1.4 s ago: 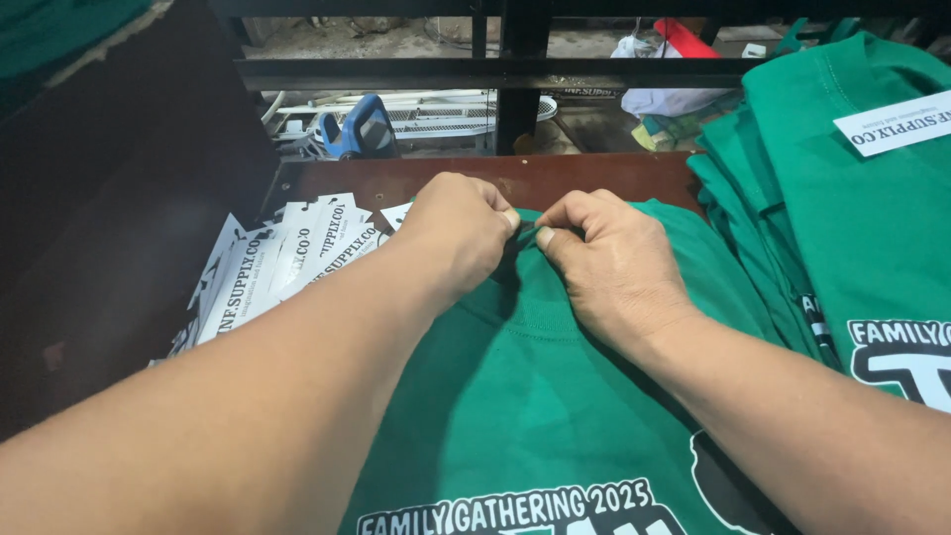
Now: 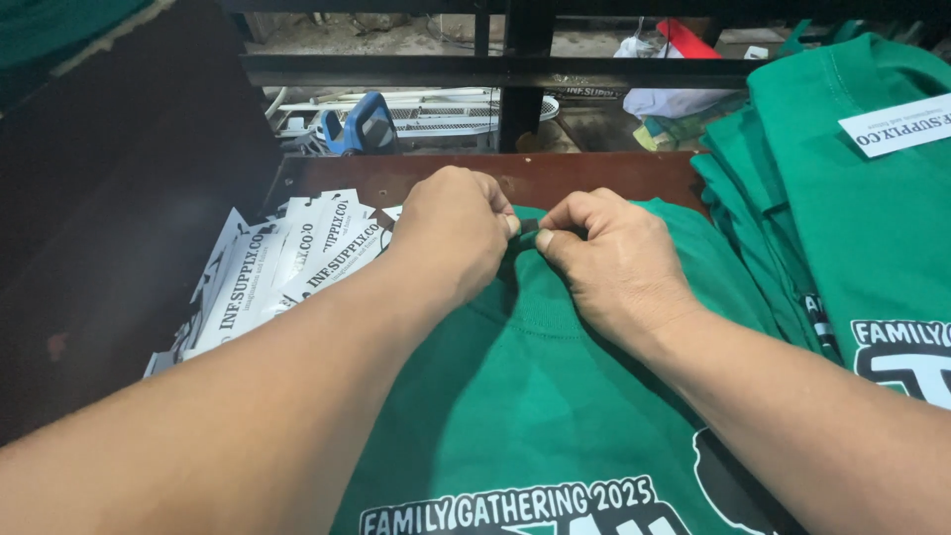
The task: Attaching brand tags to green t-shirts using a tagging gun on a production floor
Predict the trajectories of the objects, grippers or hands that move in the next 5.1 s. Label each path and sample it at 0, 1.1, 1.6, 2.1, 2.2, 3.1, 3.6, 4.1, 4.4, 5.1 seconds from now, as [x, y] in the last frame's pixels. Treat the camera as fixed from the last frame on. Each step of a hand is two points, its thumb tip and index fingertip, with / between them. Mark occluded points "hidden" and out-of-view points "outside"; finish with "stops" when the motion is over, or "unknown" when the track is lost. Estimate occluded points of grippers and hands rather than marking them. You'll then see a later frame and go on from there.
white brand tag with pin: [395, 213] [409, 212] [392, 212] [402, 212] [400, 212] [417, 210] stops
right hand: [547, 237]/[539, 238] [546, 237]/[543, 238] [546, 234]/[541, 238] [543, 236]/[539, 240] [545, 236]/[539, 240] [556, 230]/[547, 223] [543, 232]/[537, 229] [560, 229]/[551, 223] [542, 229]/[535, 231] [546, 221]/[554, 227]

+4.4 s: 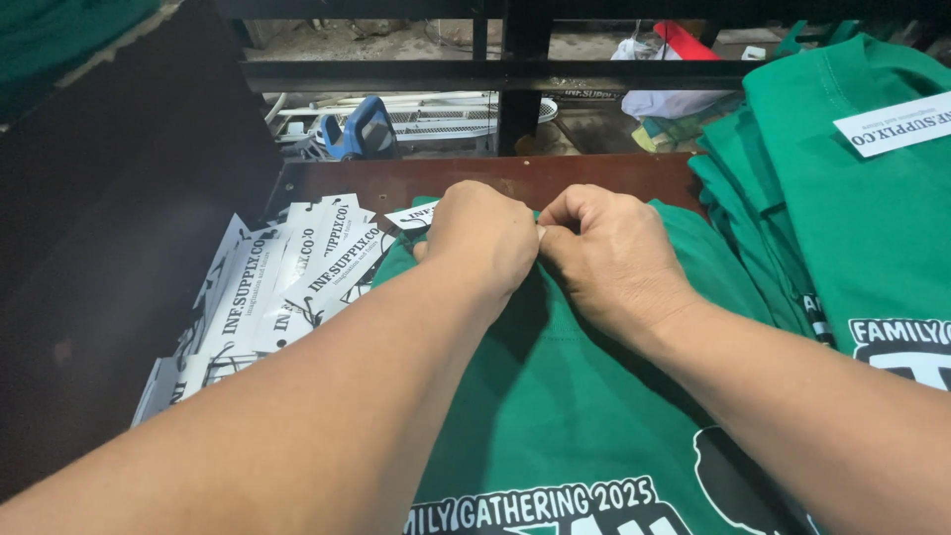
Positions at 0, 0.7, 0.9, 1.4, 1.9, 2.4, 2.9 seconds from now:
white brand tag with pin: [413, 215] [416, 214] [415, 215] [413, 214] [414, 215] [393, 217] [396, 216]
left hand: [507, 211]/[513, 234] [511, 210]/[505, 234] [513, 209]/[512, 229] [519, 212]/[522, 230] [513, 218]/[512, 239] [488, 229]/[507, 233] [511, 228]/[513, 235]
right hand: [543, 233]/[536, 234] [547, 225]/[555, 231] [552, 221]/[551, 231] [565, 227]/[556, 231] [545, 240]/[538, 243] [547, 236]/[541, 239] [551, 242]/[549, 249]

